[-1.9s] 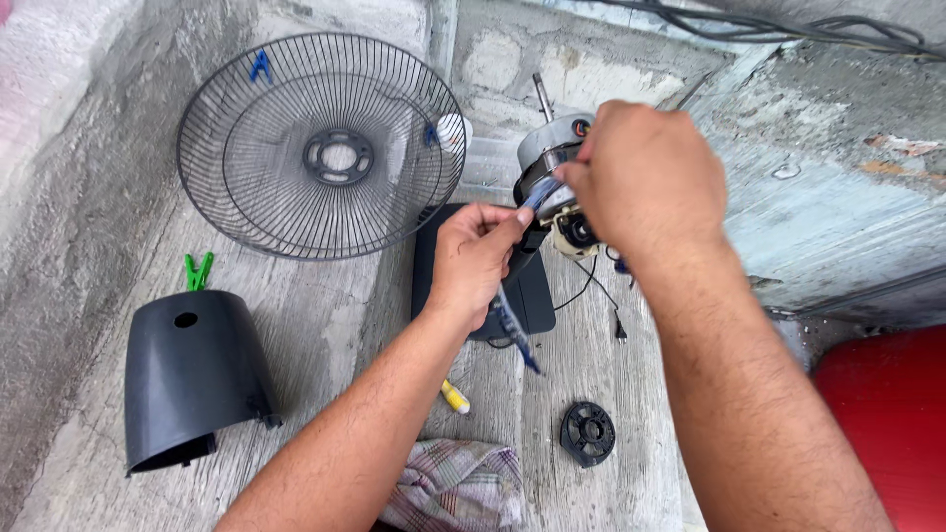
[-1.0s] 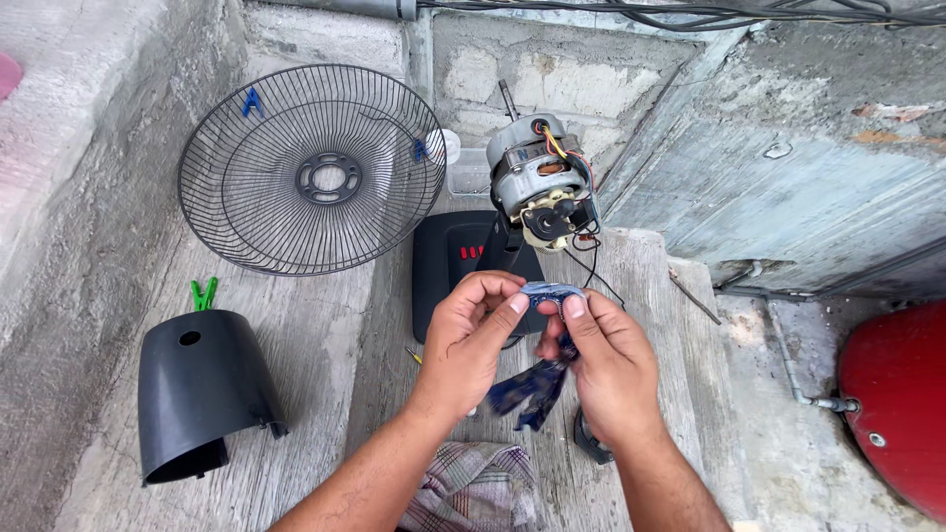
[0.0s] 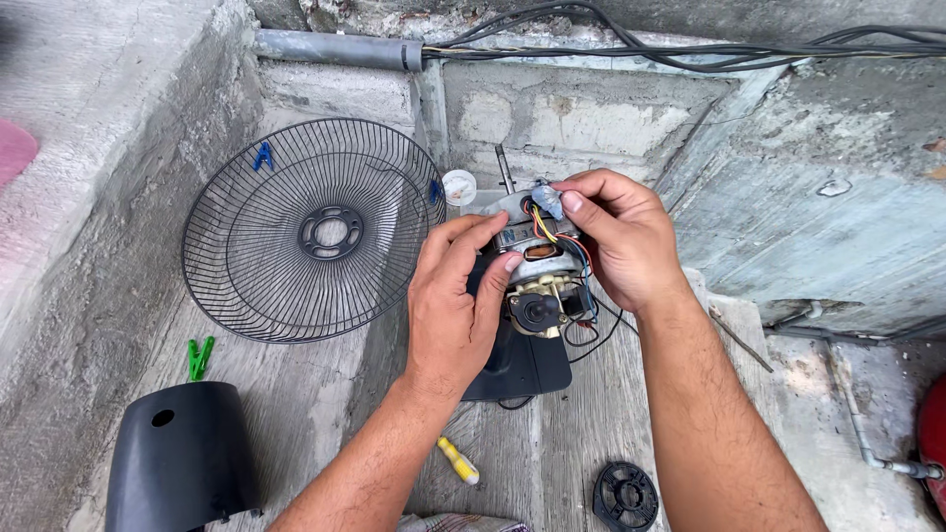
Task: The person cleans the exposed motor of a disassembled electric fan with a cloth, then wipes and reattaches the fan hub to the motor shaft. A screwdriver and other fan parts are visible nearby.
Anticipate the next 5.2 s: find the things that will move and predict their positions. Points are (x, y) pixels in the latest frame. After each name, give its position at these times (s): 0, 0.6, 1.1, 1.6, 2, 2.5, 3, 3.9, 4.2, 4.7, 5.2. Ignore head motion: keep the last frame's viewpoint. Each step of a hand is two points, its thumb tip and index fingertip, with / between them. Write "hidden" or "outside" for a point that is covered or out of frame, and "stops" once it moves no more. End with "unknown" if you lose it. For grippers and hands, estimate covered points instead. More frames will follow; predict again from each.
disassembled electric fan with exposed motor: (535, 269) (515, 269) (497, 293) (461, 292) (436, 286) (443, 291) (543, 268) (501, 272) (498, 270) stops
blue patterned cloth strip: (547, 201) (597, 283) (538, 382) (533, 353) (546, 291) (558, 279) (563, 281) (585, 336) (550, 281) (557, 266) (562, 242)
left hand: (513, 257)/(501, 217) (452, 296)/(440, 263) (509, 370)/(505, 345) (505, 349)/(503, 332) (504, 354)/(494, 333) (513, 335)/(512, 323) (568, 373)/(471, 328) (526, 341)/(512, 323) (522, 340)/(512, 328) (516, 344)/(507, 329) (537, 337)/(524, 328)
right hand: (567, 198)/(558, 194) (611, 273)/(607, 259) (530, 422)/(537, 384) (534, 353)/(530, 336) (550, 325)/(547, 312) (554, 313)/(555, 295) (567, 298)/(564, 273) (571, 304)/(555, 295) (559, 316)/(552, 304) (561, 277)/(562, 257) (572, 258)/(576, 238)

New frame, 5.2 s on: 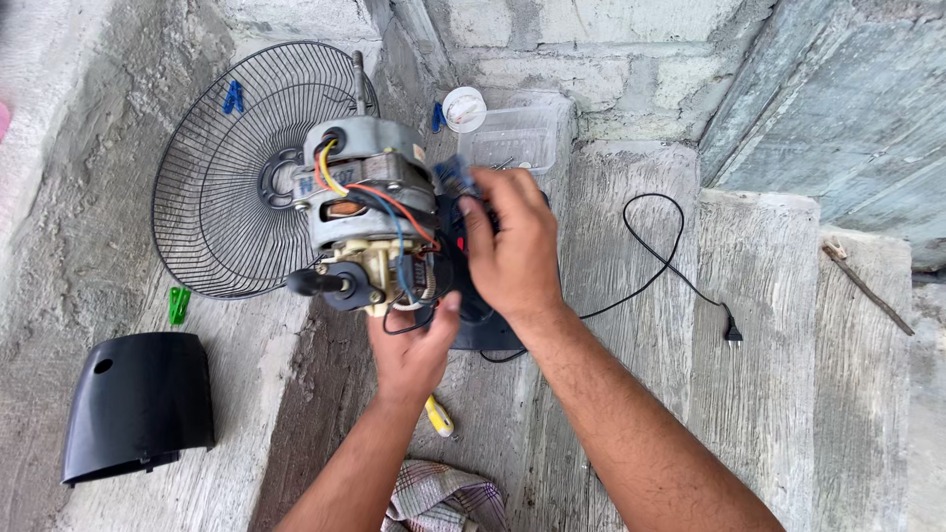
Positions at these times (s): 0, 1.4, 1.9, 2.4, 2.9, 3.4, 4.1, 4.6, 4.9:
disassembled electric fan with exposed motor: (378, 222) (402, 216) (394, 214) stops
blue patterned cloth strip: (455, 180) (381, 276) (428, 361) (449, 231) (491, 202) (492, 295) (455, 258) stops
left hand: (455, 295)/(441, 283) (428, 267)/(430, 255) (398, 316)/(400, 299) (291, 266)/(299, 254) (398, 222)/(385, 197) (411, 220)/(424, 205) (364, 188)/(393, 174) (423, 207)/(435, 201) (400, 222)/(402, 211)
right hand: (472, 200)/(474, 174) (394, 291)/(390, 277) (442, 351)/(435, 315) (470, 233)/(474, 231) (477, 189)/(492, 200) (467, 206)/(468, 216) (473, 257)/(480, 281) (444, 264)/(454, 276) (462, 257)/(468, 275)

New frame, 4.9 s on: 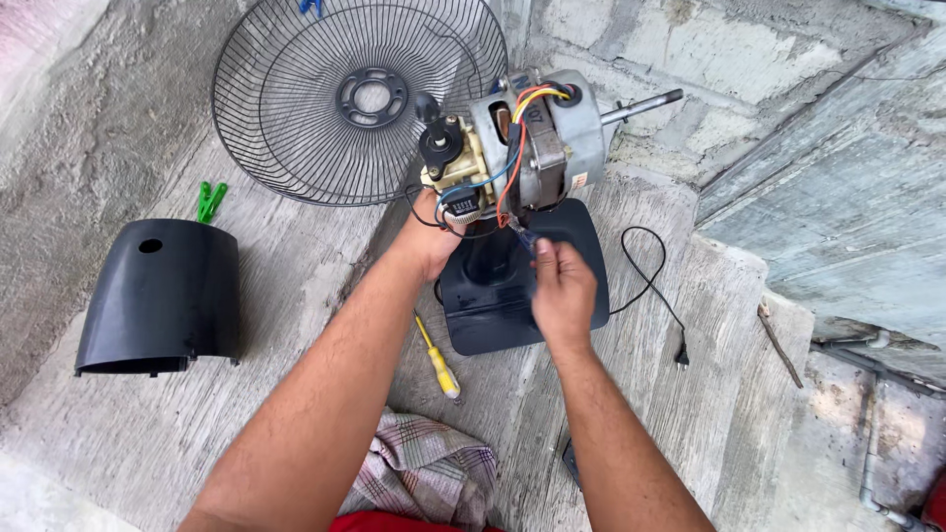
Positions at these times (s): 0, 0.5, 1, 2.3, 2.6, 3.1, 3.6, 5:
disassembled electric fan with exposed motor: (517, 177) (517, 177) (517, 177) (512, 181) (511, 177) (512, 174) (512, 184) (519, 198)
blue patterned cloth strip: (525, 239) (393, 191) (482, 276) (477, 232) (471, 234) (486, 230) (500, 246) (534, 268)
left hand: (480, 194)/(479, 184) (365, 197)/(378, 176) (465, 289)/(449, 277) (503, 223)/(500, 217) (492, 224)/(491, 217) (517, 219)/(502, 211) (528, 231)/(510, 217) (521, 236)/(515, 293)
right hand: (541, 243)/(536, 262) (588, 206)/(574, 219) (500, 260)/(521, 255) (527, 220)/(547, 198) (510, 222)/(542, 202) (530, 215)/(543, 194) (533, 219)/(534, 204) (560, 195)/(565, 211)

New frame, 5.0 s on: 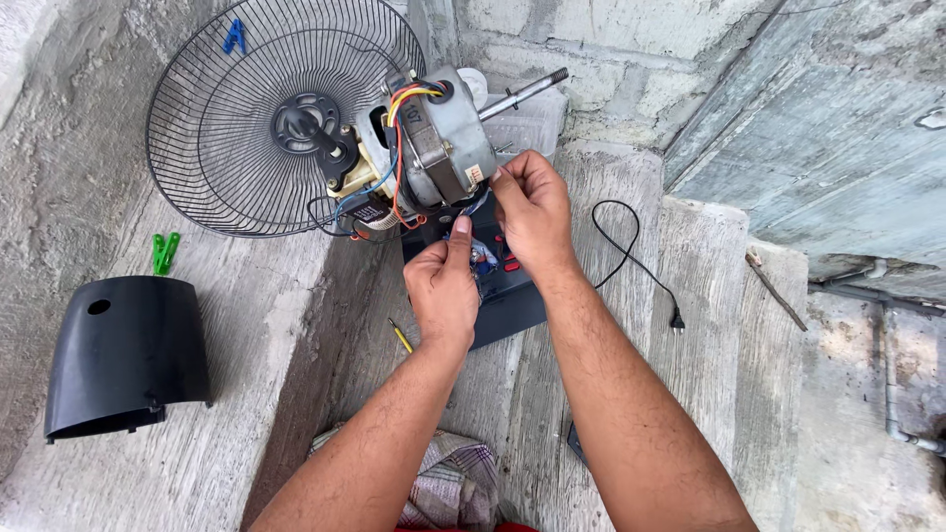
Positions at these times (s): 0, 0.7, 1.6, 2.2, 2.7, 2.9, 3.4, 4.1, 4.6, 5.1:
blue patterned cloth strip: (479, 248) (460, 244) (468, 284) (475, 245) (471, 237) (486, 238) (600, 375) (497, 243) (483, 239) (477, 207)
left hand: (459, 218)/(464, 275) (431, 224)/(445, 251) (443, 301)/(448, 323) (447, 248)/(459, 266) (486, 265)/(474, 241) (496, 264)/(488, 234) (560, 368)/(597, 321) (489, 244)/(496, 259) (471, 222)/(478, 223) (465, 218)/(468, 222)
right hand: (492, 171)/(500, 186) (487, 168)/(488, 189) (493, 189)/(494, 213) (514, 249)/(523, 241) (488, 215)/(491, 222) (484, 247)/(479, 232) (467, 252)/(477, 250) (515, 265)/(518, 258) (484, 227)/(493, 192) (497, 192)/(503, 174)

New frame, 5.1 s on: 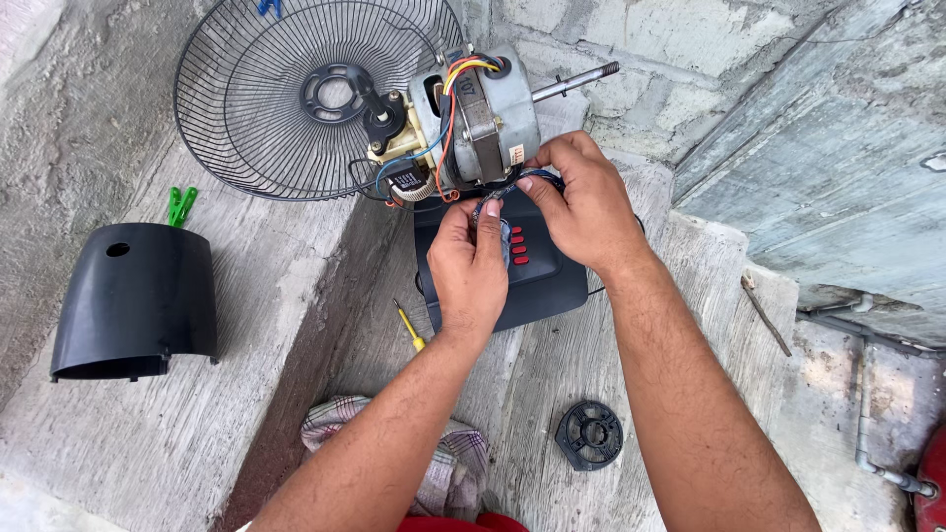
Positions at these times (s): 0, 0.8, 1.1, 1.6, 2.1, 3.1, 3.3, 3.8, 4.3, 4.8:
disassembled electric fan with exposed motor: (476, 157) (476, 157) (476, 157) (476, 157) (476, 157) (470, 158) (466, 162) (483, 169) (478, 176) (475, 168)
blue patterned cloth strip: (506, 195) (520, 227) (519, 208) (523, 248) (500, 242) (518, 197) (505, 217) (552, 300) (538, 267) (531, 235)
left hand: (493, 204)/(495, 210) (490, 195)/(511, 210) (495, 193)/(512, 210) (500, 196)/(510, 208) (487, 240)/(506, 265) (498, 217)/(468, 184) (498, 217)/(476, 219) (505, 222)/(495, 227) (506, 226)/(496, 207) (507, 222)/(486, 195)
right hand: (527, 182)/(534, 166) (525, 168)/(518, 181) (522, 170)/(519, 180) (515, 183)/(516, 180) (508, 217)/(505, 228) (524, 182)/(517, 163) (514, 226)/(514, 215) (538, 187)/(542, 170) (544, 204)/(543, 192) (540, 217)/(540, 212)

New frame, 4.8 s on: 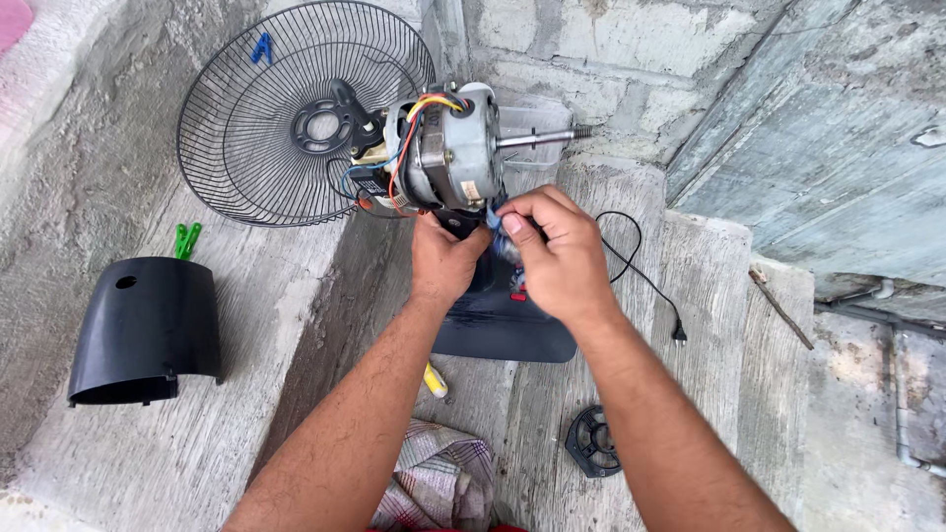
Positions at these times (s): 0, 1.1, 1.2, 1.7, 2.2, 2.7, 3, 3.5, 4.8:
disassembled electric fan with exposed motor: (446, 177) (463, 164) (464, 166) (490, 160) (492, 152) (478, 152) (500, 170) (496, 195) (488, 166)
blue patterned cloth strip: (503, 236) (483, 230) (480, 233) (492, 257) (514, 240) (557, 265) (527, 261) (469, 275) (558, 362)
left hand: (487, 227)/(466, 203) (484, 222)/(475, 207) (486, 221)/(472, 204) (495, 217)/(470, 193) (501, 216)/(476, 183) (488, 210)/(474, 153) (480, 237)/(508, 184) (485, 254)/(515, 201) (473, 216)/(496, 152)
right hand: (510, 218)/(510, 214) (493, 221)/(499, 216) (489, 216)/(497, 212) (508, 199)/(513, 209) (552, 190)/(557, 201) (588, 209)/(597, 201) (557, 206)/(561, 187) (482, 255)/(489, 221) (564, 325)/(571, 325)

